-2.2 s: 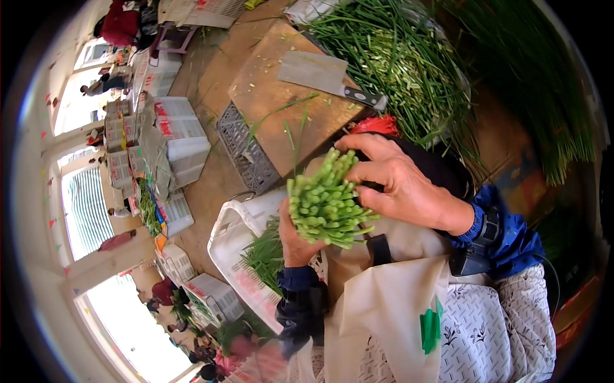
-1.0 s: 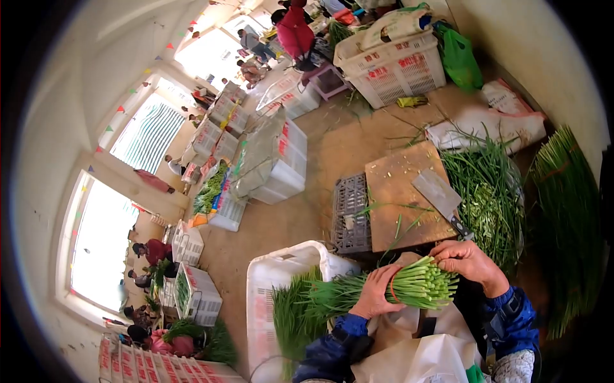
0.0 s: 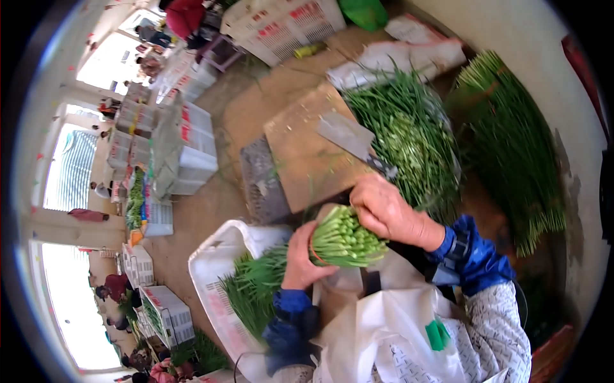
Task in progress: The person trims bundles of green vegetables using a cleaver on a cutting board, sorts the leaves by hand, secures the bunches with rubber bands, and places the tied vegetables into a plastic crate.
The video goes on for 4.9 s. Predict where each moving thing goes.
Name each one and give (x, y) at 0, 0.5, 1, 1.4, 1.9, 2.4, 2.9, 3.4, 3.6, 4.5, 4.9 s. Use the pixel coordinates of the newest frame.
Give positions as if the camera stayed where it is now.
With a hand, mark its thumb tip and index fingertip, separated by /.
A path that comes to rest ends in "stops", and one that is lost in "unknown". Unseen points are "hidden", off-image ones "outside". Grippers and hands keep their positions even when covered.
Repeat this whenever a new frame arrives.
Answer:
tied bundle of garlic chives: (319, 244) (334, 239) (344, 236) (345, 236) (343, 233) (298, 207) (305, 191) (309, 187) (307, 186) (312, 231) (331, 233)
cleaver with black handle: (351, 140) (351, 140) (351, 140) (351, 140) (351, 140) (351, 140) (351, 137) (328, 152) (315, 150) (330, 156) (330, 156)
left hand: (336, 266)/(314, 224) (333, 270)/(307, 220) (346, 261)/(321, 208) (346, 264)/(319, 207) (346, 258)/(323, 204) (305, 231)/(276, 192) (314, 191)/(301, 168) (317, 191)/(301, 173) (316, 189)/(301, 175) (313, 262)/(296, 209) (332, 256)/(324, 210)
right hand: (357, 211)/(360, 205) (461, 115)/(459, 98) (389, 209)/(385, 196) (382, 226)/(382, 216) (381, 222)/(384, 220) (453, 111)/(451, 109) (371, 166)/(370, 152) (354, 167)/(364, 169) (329, 165)/(337, 163) (349, 219)/(348, 210) (375, 215)/(375, 211)

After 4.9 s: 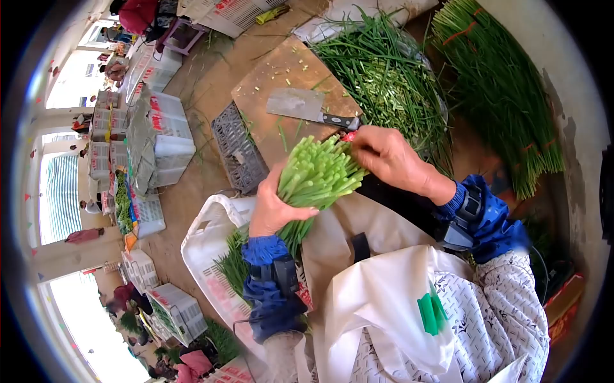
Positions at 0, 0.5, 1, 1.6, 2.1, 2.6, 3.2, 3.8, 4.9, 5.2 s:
tied bundle of garlic chives: (312, 184) (309, 175) (313, 178) (312, 176) (313, 176) (312, 175) (319, 173) (221, 204) (235, 268) (252, 271)
left hand: (317, 210)/(300, 159) (312, 198)/(299, 153) (321, 199)/(300, 151) (324, 196)/(300, 151) (325, 198)/(293, 145) (316, 208)/(273, 144) (321, 214)/(286, 153) (253, 219)/(188, 205) (237, 263)/(217, 264) (248, 243)/(233, 248)
right hand: (358, 155)/(357, 151) (362, 168)/(359, 140) (393, 102)/(392, 100) (345, 162)/(348, 152) (385, 83)/(385, 73) (352, 153)/(354, 149) (388, 178)/(382, 164) (300, 226)/(282, 141) (267, 225)/(259, 216) (298, 214)/(290, 202)

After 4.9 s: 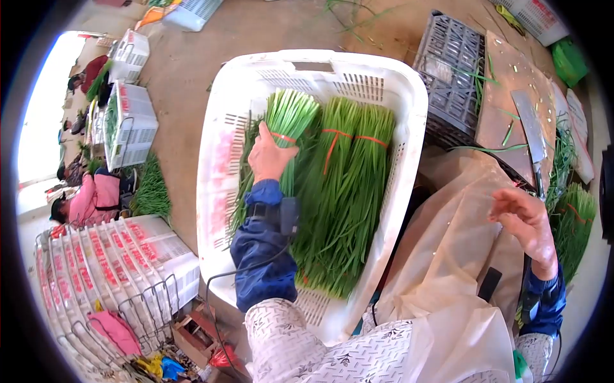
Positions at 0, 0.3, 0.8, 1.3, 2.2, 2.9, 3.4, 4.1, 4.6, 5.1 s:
tied bundle of garlic chives: (286, 153) (291, 170) (314, 143) hidden hidden hidden hidden hidden hidden hidden
tied bundle of garlic chives: hidden hidden hidden hidden (558, 275) (562, 309) (571, 227) (534, 129) (513, 115) (508, 100)
cleaver with black handle: (530, 132) (530, 132) (530, 132) (530, 132) (530, 132) (540, 144) (548, 153) (557, 157) (544, 138) (549, 151)
left hand: (295, 151)/(263, 126) (318, 135)/(294, 124) (319, 111)/(304, 106) (326, 109)/(315, 97) (546, 168)/(547, 139) (557, 317)/(562, 322) (553, 239)/(596, 202) (527, 137)/(549, 103) (511, 120)/(528, 93) (504, 109)/(522, 81)
right hand: (501, 222)/(494, 197) (513, 238)/(509, 215) (540, 227)/(538, 211) (482, 320)/(486, 315) (533, 310)/(546, 312) (563, 304)/(564, 299) (564, 217)/(572, 209) (559, 195)/(560, 193) (535, 166)/(535, 167) (502, 332)/(502, 331)

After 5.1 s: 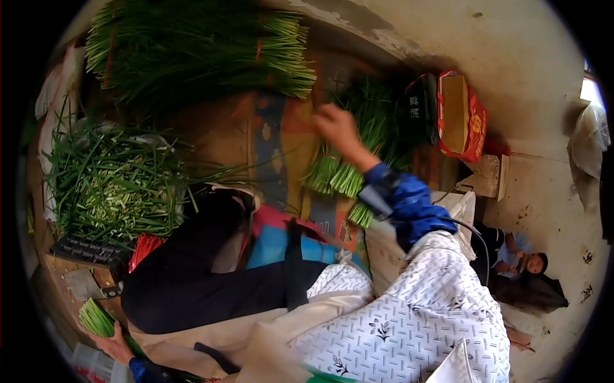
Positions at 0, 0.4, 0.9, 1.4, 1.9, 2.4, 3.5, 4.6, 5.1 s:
tied bundle of garlic chives: (104, 326) (96, 334) (91, 331) (134, 359) (137, 366) (133, 360) (133, 348) (132, 355) (119, 337)
cleaver with black handle: (86, 285) (86, 285) (86, 285) (86, 285) (83, 290) (58, 278) (80, 306) (81, 285) (77, 299)
left hand: (109, 322)/(87, 329) (110, 353)/(94, 349) (129, 373)/(113, 374) (115, 366)/(103, 379) (108, 320)/(87, 326) (114, 313)/(83, 320) (105, 306)/(94, 311) (109, 304)/(94, 311) (121, 328)/(100, 326)
right hand: (311, 124)/(311, 116) (399, 107)/(397, 103) (394, 105)/(394, 104) (302, 110)/(295, 105) (111, 295)/(93, 297) (78, 291)/(80, 278) (94, 306)/(95, 300) (100, 279)/(101, 270) (90, 287)/(94, 281)

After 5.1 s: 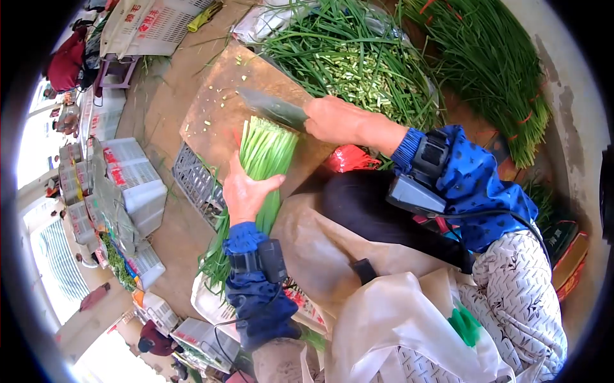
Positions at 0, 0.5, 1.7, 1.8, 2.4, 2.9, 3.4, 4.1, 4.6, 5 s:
tied bundle of garlic chives: (259, 182) (260, 194) (333, 241) (329, 244) (370, 238) (352, 233) (343, 241) (359, 236) (342, 242) (344, 232)
cleaver with black handle: (276, 109) (267, 125) (272, 127) stops
left hand: (281, 179)/(243, 153) (270, 190)/(260, 161) (256, 309)/(230, 295) (262, 323)/(240, 301) (356, 292)/(320, 245) (321, 261)/(286, 223) (348, 289)/(287, 236) (360, 281)/(350, 251) (358, 285)/(358, 255) (356, 285)/(357, 253)
right hand: (313, 120)/(319, 119) (308, 136)/(315, 136) (369, 231)/(351, 221) (368, 255)/(351, 243) (439, 210)/(415, 201) (376, 303)/(369, 287) (366, 302)/(344, 286) (403, 307)/(387, 290) (373, 175)/(370, 166) (389, 152)/(390, 146)

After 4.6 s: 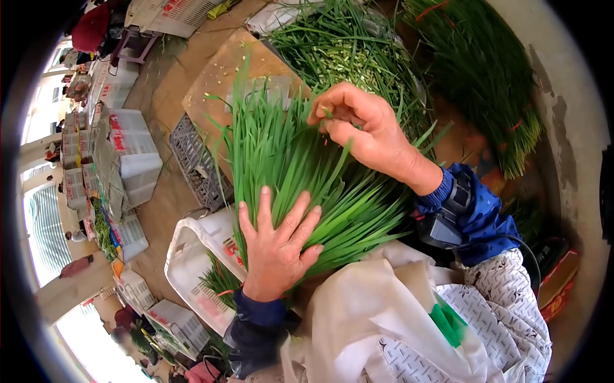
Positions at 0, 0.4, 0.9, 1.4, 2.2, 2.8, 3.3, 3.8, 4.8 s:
tied bundle of garlic chives: (302, 196) (305, 187) (308, 187) (308, 184) (304, 184) (300, 178) (296, 181) (291, 183) (311, 174)
right hand: (329, 122)/(325, 112) (354, 116)/(355, 112) (356, 129)/(354, 122) (344, 140)/(342, 137) (337, 122)/(334, 123) (356, 77)/(361, 75) (321, 95)/(321, 88) (263, 124)/(259, 120) (384, 225)/(375, 194)

